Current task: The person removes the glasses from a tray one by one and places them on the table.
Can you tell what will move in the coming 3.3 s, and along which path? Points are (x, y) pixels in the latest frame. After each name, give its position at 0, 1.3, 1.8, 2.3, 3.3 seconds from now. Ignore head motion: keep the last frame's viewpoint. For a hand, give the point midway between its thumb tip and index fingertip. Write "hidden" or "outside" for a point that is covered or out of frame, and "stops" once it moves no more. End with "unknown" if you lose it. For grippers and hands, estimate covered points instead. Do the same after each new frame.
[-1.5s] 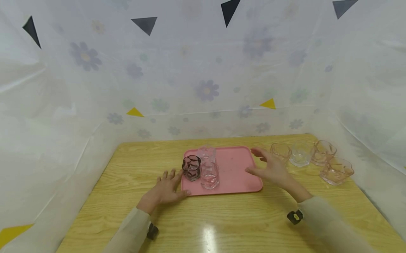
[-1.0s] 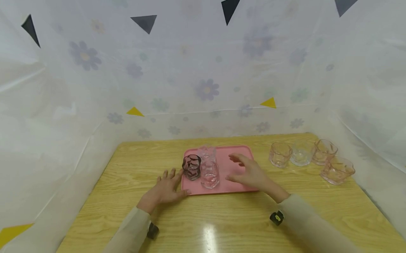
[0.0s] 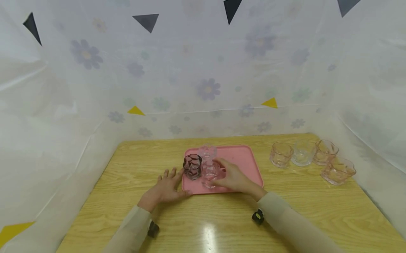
pink tinted glass: (211, 174) (213, 174) (229, 168) (251, 165) (288, 167)
right hand: (213, 171) (212, 171) (228, 167) (250, 162) (288, 165)

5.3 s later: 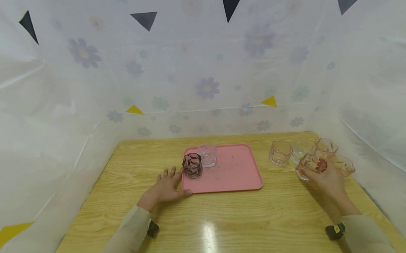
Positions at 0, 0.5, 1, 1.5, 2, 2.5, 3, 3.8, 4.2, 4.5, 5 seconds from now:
clear glass: (207, 156) (207, 156) (207, 156) (207, 156) (207, 156) (207, 156) (207, 156) (208, 155) (209, 155) (214, 155) (232, 155)
right hand: (312, 163) (314, 163) (311, 153) (266, 151) (233, 152) (218, 152) (212, 152) (209, 152) (210, 152) (215, 151) (233, 151)

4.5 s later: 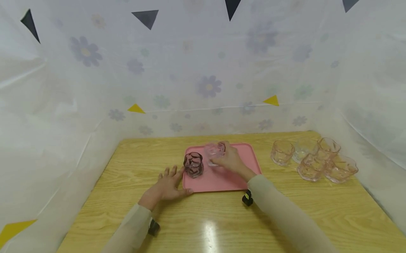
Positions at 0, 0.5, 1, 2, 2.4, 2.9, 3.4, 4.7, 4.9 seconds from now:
clear glass: (215, 154) (233, 154) (256, 158) (281, 164) (284, 166) (286, 168) stops
right hand: (216, 151) (234, 150) (257, 154) (281, 161) (285, 164) (288, 166) (290, 166) (276, 155) (260, 155)

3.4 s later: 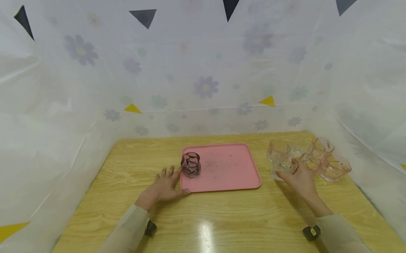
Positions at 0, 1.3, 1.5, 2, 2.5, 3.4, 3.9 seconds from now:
right hand: (286, 165) (272, 155) (257, 154) (228, 158) (212, 160) (198, 164) (193, 164)

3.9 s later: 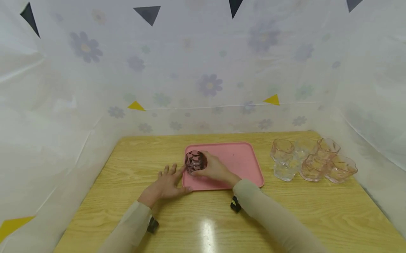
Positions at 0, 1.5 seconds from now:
dark smoky glass: (196, 163) (235, 160)
right hand: (196, 162) (235, 161)

